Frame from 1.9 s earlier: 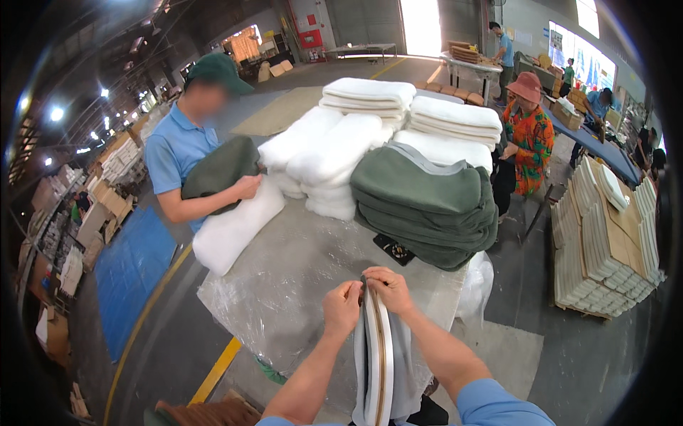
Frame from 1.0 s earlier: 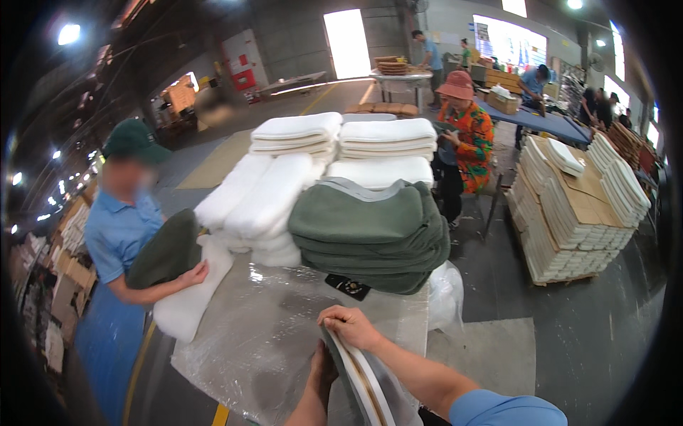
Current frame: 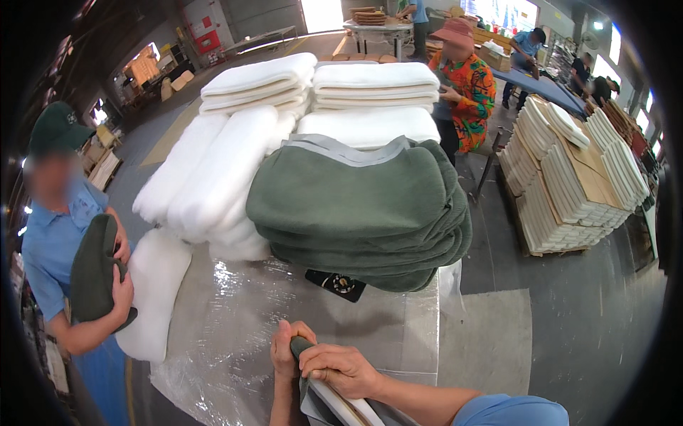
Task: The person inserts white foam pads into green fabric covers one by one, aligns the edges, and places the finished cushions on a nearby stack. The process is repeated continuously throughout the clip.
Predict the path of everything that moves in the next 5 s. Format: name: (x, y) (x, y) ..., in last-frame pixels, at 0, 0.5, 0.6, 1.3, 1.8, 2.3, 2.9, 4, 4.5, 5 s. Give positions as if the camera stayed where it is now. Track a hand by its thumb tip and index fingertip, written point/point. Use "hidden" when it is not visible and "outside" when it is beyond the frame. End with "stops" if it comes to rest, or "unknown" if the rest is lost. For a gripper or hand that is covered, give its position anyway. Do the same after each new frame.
foam cushion in green fabric cover: (336, 400) (335, 402) (331, 403) (326, 379) (348, 405) (326, 399) (348, 419) (372, 417) (371, 403) (358, 409)
left hand: (279, 322)/(312, 344) (303, 340)/(331, 354) (297, 335)/(324, 350) (287, 329)/(317, 342) (306, 344)/(328, 342) (272, 320)/(305, 341) (289, 345)/(296, 321) (382, 422)/(334, 393) (302, 362)/(316, 334) (290, 353)/(308, 326)
right hand: (310, 374)/(306, 372) (311, 384)/(306, 383) (312, 388)/(306, 387) (329, 382)/(322, 383) (318, 373)/(313, 371) (317, 385)/(312, 385) (312, 362)/(305, 358) (322, 269)/(309, 276) (303, 274)/(274, 296) (305, 308)/(282, 306)

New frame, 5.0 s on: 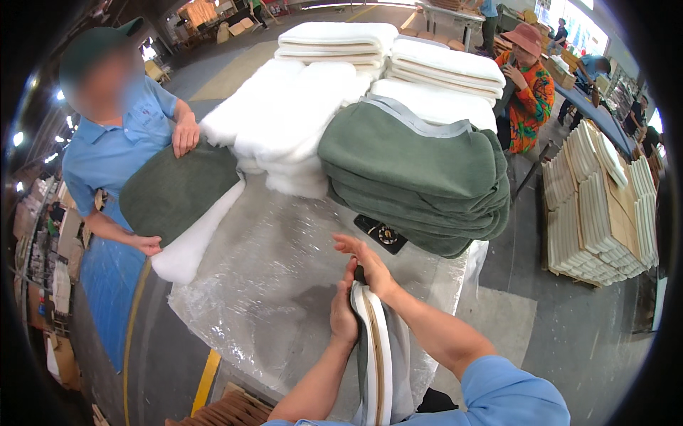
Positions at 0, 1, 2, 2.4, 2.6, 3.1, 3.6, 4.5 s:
foam cushion in green fabric cover: (379, 349) (378, 359) (369, 353) (363, 352) (325, 362) (348, 361) (360, 385) (386, 409)
left hand: (336, 281)/(354, 263) (402, 211)/(419, 229) (334, 255)/(338, 237) (336, 250)/(348, 250) (249, 286)/(262, 294) (235, 370)/(241, 366) (267, 409)/(274, 400) (235, 292)/(264, 288)
right hand: (362, 242)/(336, 239) (356, 287)/(352, 284) (341, 220)/(322, 225) (351, 251)/(352, 231) (411, 317)/(397, 314) (449, 320)/(420, 320) (438, 344)/(426, 334) outside/(461, 419)

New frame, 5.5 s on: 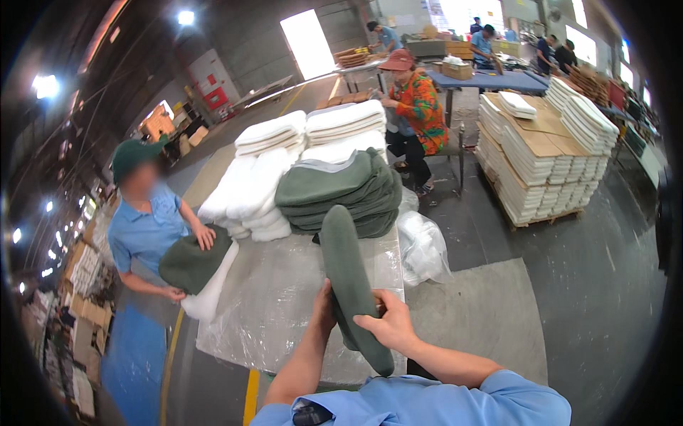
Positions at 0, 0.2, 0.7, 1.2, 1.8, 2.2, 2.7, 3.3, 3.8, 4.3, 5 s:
foam cushion in green fabric cover: (352, 288) (357, 284) (363, 317) (382, 327) (392, 330) (403, 331) (398, 331) (415, 335) (401, 342) (385, 360) (387, 367)
left hand: (328, 276)/(344, 279) (345, 271)/(360, 275) (365, 308)/(372, 311) (376, 314)/(376, 317) (385, 314)/(380, 322) (387, 312)/(383, 318) (400, 307)/(387, 314) (399, 303)/(395, 312) (400, 305)/(396, 309) (370, 346)/(368, 347) (355, 352)/(352, 356)
right hand: (359, 317)/(368, 296) (349, 307)/(365, 288) (390, 316)/(391, 306) (398, 326)/(393, 324) (407, 336)/(403, 332) (413, 325)/(404, 322) (417, 312)/(407, 314) (416, 309)/(406, 312) (411, 316)/(401, 316) (429, 288)/(431, 284) (394, 314)/(398, 323)

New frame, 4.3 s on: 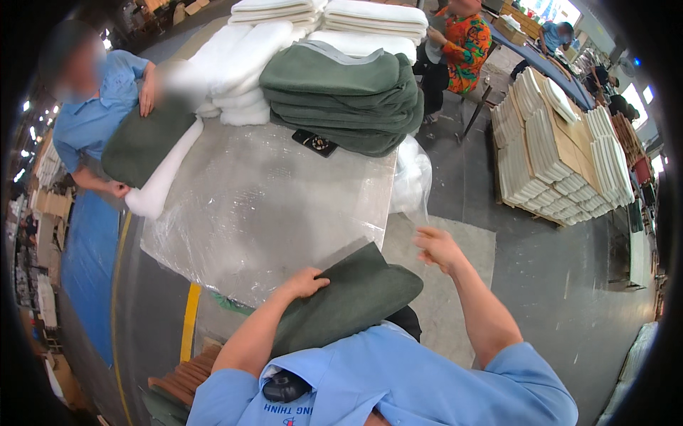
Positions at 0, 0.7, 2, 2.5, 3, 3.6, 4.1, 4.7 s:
left hand: (329, 281)/(326, 280) (311, 286)/(307, 287) (322, 277)/(319, 275) (323, 275)/(317, 277) (296, 306)/(290, 304) (338, 277)/(327, 278) (331, 279)/(324, 281) (304, 287)/(295, 294)
right hand: (415, 240)/(417, 233) (365, 252)/(366, 263) (339, 274)/(336, 270) (336, 275)/(334, 268) (361, 266)/(366, 261) (356, 249)/(356, 256) stops

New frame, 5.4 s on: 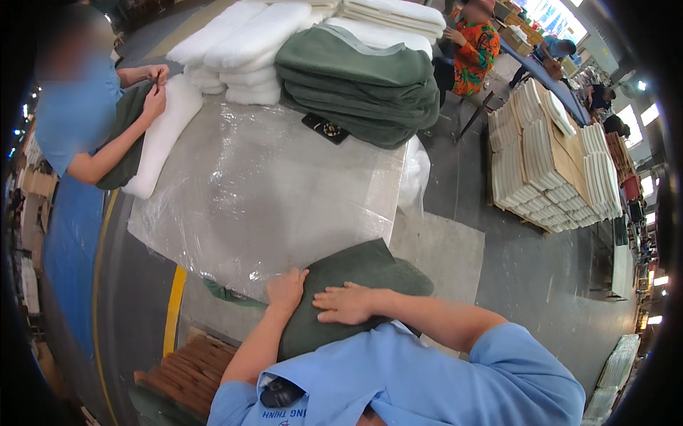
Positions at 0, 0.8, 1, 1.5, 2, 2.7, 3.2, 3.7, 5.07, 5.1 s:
foam cushion in green fabric cover: (350, 293) (343, 299) (337, 296) (344, 256) (390, 208) (342, 287) (346, 282) (346, 286) (353, 304) (354, 305)
left hand: (307, 272)/(295, 279) (283, 303)/(293, 303) (258, 319)/(270, 316) (235, 251)/(249, 240) (350, 190)/(345, 195) (326, 264)/(319, 261) (339, 271)/(328, 268) (322, 261)/(312, 270) (279, 325)/(276, 334) (279, 324)/(276, 333)
right hand: (320, 320)/(317, 303) (387, 268)/(383, 265) (395, 291)/(386, 270) (377, 272)/(380, 247) (411, 241)/(417, 220) (348, 279)/(339, 266) (352, 251)/(353, 245) (341, 243)/(344, 239) (383, 254)/(402, 253) (382, 253)/(402, 253)

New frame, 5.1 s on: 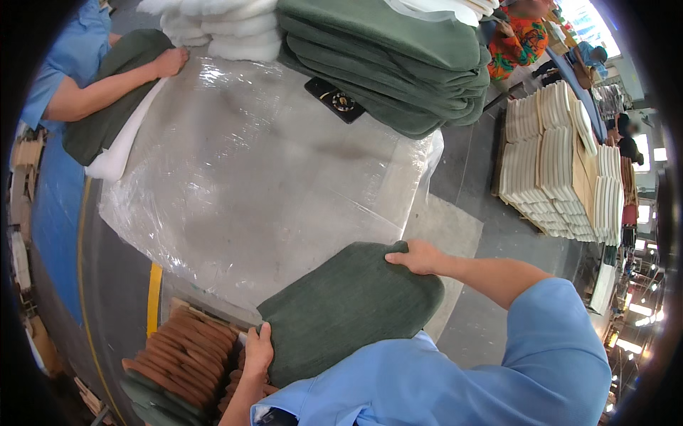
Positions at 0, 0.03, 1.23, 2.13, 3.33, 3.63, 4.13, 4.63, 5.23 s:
foam cushion in green fabric cover: (347, 309) (347, 310) (332, 289) (313, 266) (322, 276) (324, 268) (345, 253) (377, 256) (380, 249)
left hand: (266, 324)/(262, 329) (265, 323)/(262, 328) (216, 326)/(244, 315) (220, 303)/(219, 292) (225, 353)/(238, 320) (250, 347)/(249, 322) (334, 356)/(303, 329) (386, 213)/(375, 170) (395, 150)/(402, 139)
right hand: (386, 259)/(406, 254) (386, 257)/(405, 253) (422, 215)/(394, 234) (402, 201)/(374, 205) (426, 187)/(396, 194) (426, 173)/(394, 187) (403, 116)/(389, 159) (393, 173)/(401, 150) (401, 152)/(389, 155)

